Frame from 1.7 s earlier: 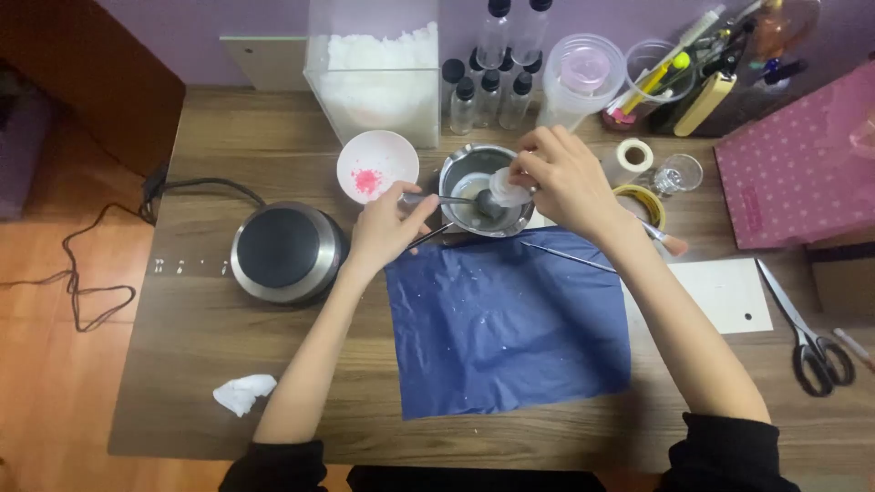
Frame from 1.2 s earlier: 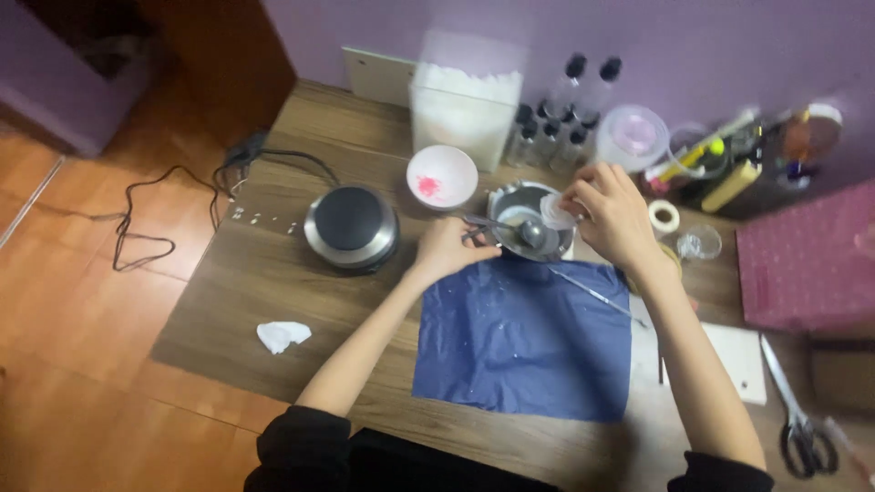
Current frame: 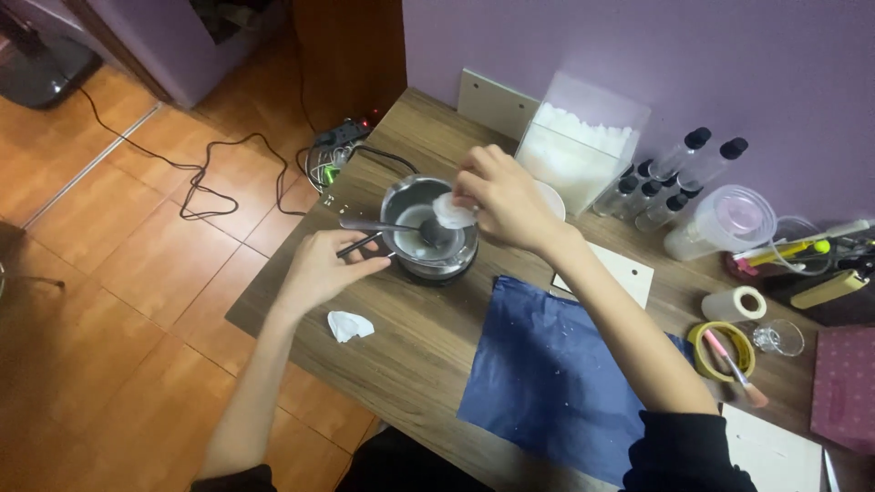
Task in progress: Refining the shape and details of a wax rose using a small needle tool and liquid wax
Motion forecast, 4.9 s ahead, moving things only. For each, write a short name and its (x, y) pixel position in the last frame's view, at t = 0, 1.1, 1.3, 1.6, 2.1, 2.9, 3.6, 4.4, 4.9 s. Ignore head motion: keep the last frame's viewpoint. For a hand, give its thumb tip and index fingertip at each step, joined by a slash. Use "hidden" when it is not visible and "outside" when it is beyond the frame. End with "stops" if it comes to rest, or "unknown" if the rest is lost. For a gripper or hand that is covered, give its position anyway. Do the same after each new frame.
metal spoon: (391, 227) (416, 222) stops
white wax rose: (454, 210) (455, 203) (460, 197) (471, 206) (509, 225) (596, 257) (593, 271) (602, 307) (604, 315)
left hand: (383, 266)/(376, 253) (348, 221)/(336, 199) (406, 260)/(413, 253) (447, 240)/(461, 231) (516, 264)/(487, 245) (593, 275)/(572, 271) (588, 284)/(558, 295) (564, 312)/(574, 297) (571, 317)/(583, 297)
right hand: (456, 199)/(467, 199) (467, 201)/(471, 194) (477, 189)/(477, 189) (476, 185)/(487, 195) (516, 210)/(525, 213) (621, 242)/(628, 246) (621, 257)/(628, 259) (651, 290)/(635, 287) (635, 308)/(635, 289)

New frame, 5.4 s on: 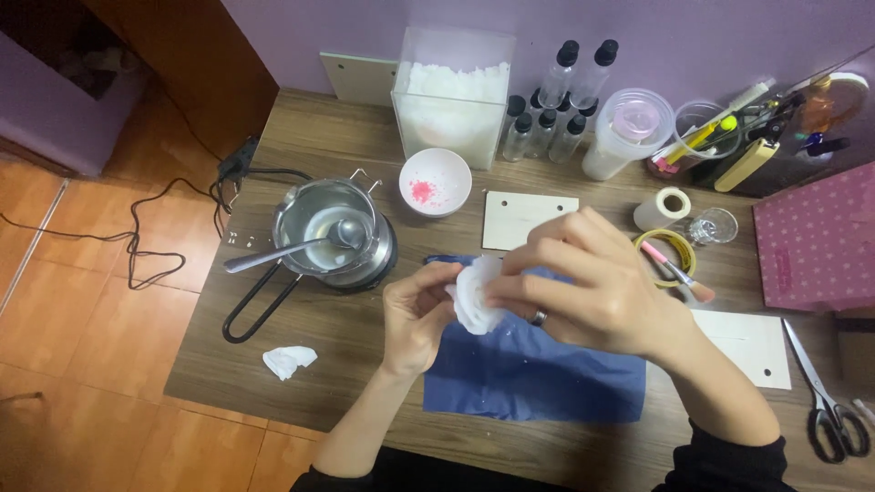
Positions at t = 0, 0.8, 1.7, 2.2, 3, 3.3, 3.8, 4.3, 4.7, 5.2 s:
white wax rose: (477, 295) (477, 307) (479, 302) (492, 313) (506, 262) (508, 288) (531, 285) (528, 293) (523, 292) (512, 286)
left hand: (467, 304)/(458, 270) (466, 321)/(456, 314) (461, 316)/(453, 303) (466, 324)/(458, 311) (350, 232)/(362, 228) (331, 211)/(338, 210) (432, 267)/(422, 279) (456, 346)/(453, 347) (452, 344)/(446, 346) (444, 343)/(454, 336)
right hand: (501, 295)/(494, 285) (503, 310)/(502, 295) (505, 306)/(503, 295) (526, 326)/(522, 307) (520, 266)/(526, 263) (519, 291)/(525, 287) (546, 294)/(550, 286) (539, 301)/(548, 294) (537, 297)/(545, 294) (530, 292)/(534, 291)

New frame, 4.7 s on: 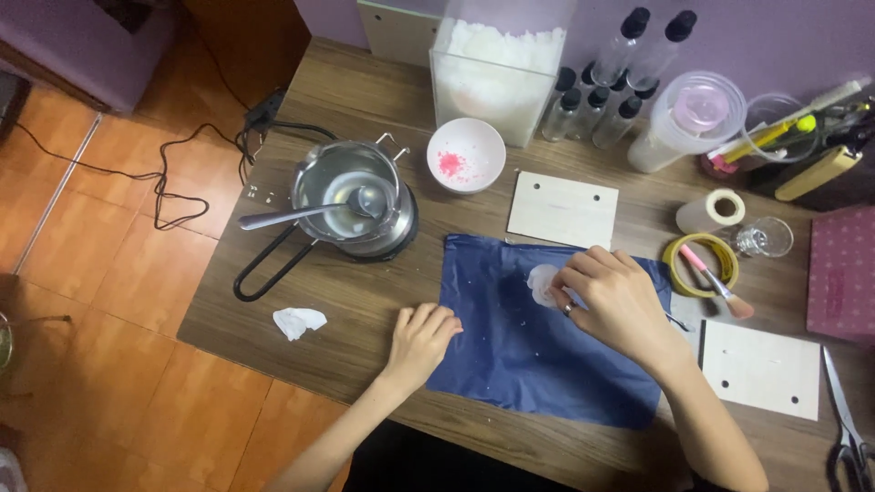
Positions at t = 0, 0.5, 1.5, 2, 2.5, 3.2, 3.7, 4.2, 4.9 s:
white wax rose: (544, 284) (532, 277) (519, 278) (540, 297) (541, 332) (552, 341) (551, 337) (552, 334) (547, 325)
left hand: (462, 327)/(455, 327) (454, 326)/(465, 320) (354, 191)/(359, 200) (395, 287)/(363, 278) (394, 261)/(303, 256) stops
right hand: (558, 292)/(567, 290) (551, 285)/(556, 285) (533, 282)/(542, 283) (562, 299)/(571, 310) (550, 335)/(568, 340) (558, 344)/(580, 349) (562, 338)/(587, 347) (562, 332)/(587, 345) (565, 328)/(577, 337)

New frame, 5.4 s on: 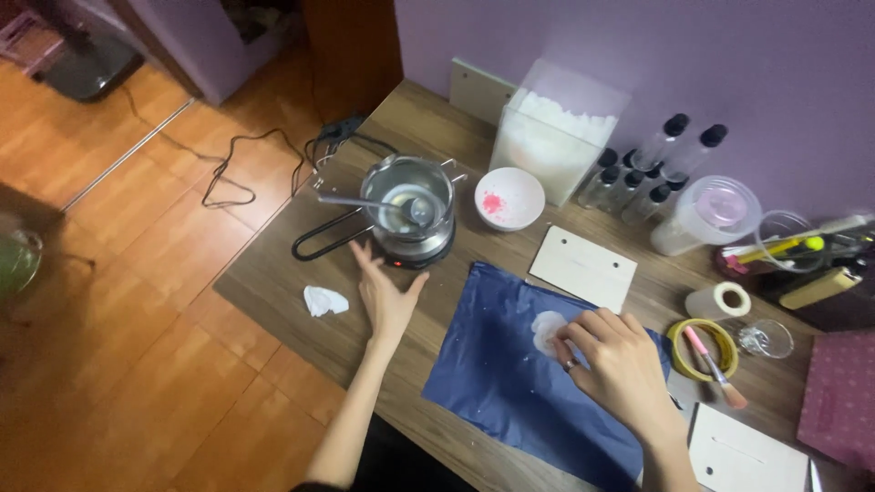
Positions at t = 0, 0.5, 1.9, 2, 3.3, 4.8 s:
white wax rose: (550, 333) (523, 315) (493, 309) (496, 316) (483, 356) (485, 327)
left hand: (426, 272)/(350, 244) (497, 329)/(496, 299) (487, 319)/(493, 299) (490, 318)/(495, 306) (479, 358)/(478, 336) (463, 340)/(479, 301)
right hand: (561, 339)/(572, 347) (540, 318)/(545, 318) (515, 318)/(523, 303) (514, 319)/(522, 307) (520, 364)/(504, 386) (521, 356)/(516, 341)

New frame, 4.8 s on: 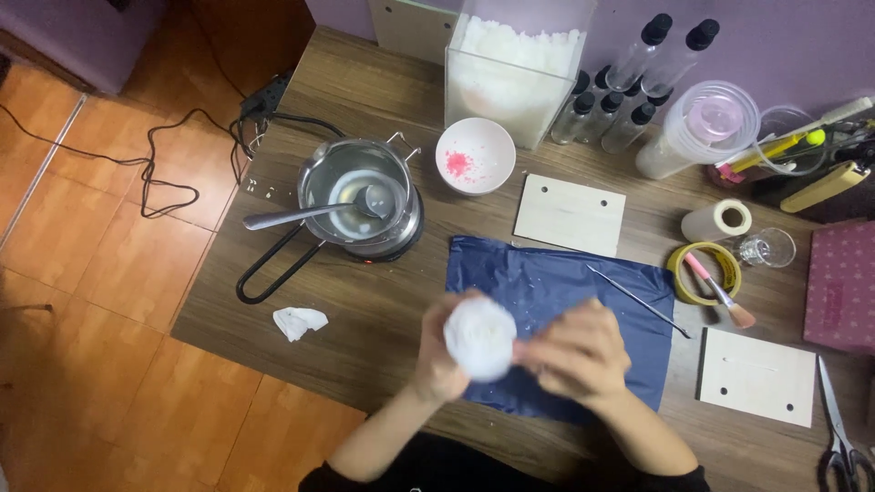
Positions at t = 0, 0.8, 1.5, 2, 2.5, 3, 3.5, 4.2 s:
white wax rose: (480, 339) (503, 337) (496, 356) (484, 342) (499, 353) (502, 351) (496, 341) (470, 322)
left hand: (459, 362)/(467, 306) (501, 341)/(489, 326) (479, 361)/(481, 336) (464, 357)/(464, 326) (485, 354)/(472, 348) (486, 344)/(473, 349) (480, 334)/(463, 318) (440, 354)/(453, 301)
right hand: (528, 365)/(519, 348) (544, 334)/(539, 341) (520, 356)/(525, 344) (523, 368)/(517, 354) (525, 345)/(525, 352) (523, 339)/(520, 350) (520, 334)/(524, 346) (546, 337)/(546, 333)

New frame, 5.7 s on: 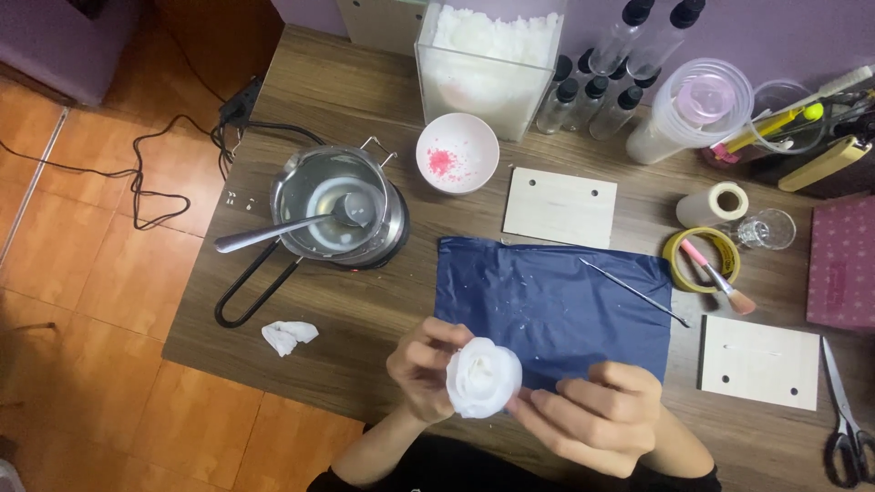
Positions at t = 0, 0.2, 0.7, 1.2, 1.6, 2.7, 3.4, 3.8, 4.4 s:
white wax rose: (483, 379) (484, 383) (485, 389) (477, 393) (471, 388) (481, 387) (486, 387) (486, 387) (459, 365)
left hand: (465, 393)/(456, 367) (459, 407)/(454, 375) (469, 406)/(453, 379) (473, 421)/(448, 380) (446, 420)/(463, 361) (459, 398)/(465, 367) (468, 401)/(466, 369) (462, 412)/(464, 372) (441, 397)/(445, 337)
right hand: (516, 379)/(517, 401) (513, 380)/(520, 405) (513, 385)/(519, 407) (517, 397)/(526, 402) (516, 374)/(517, 384) (527, 382)/(518, 398) (519, 395)/(516, 411) (513, 392)/(514, 415) (502, 418)/(525, 407)

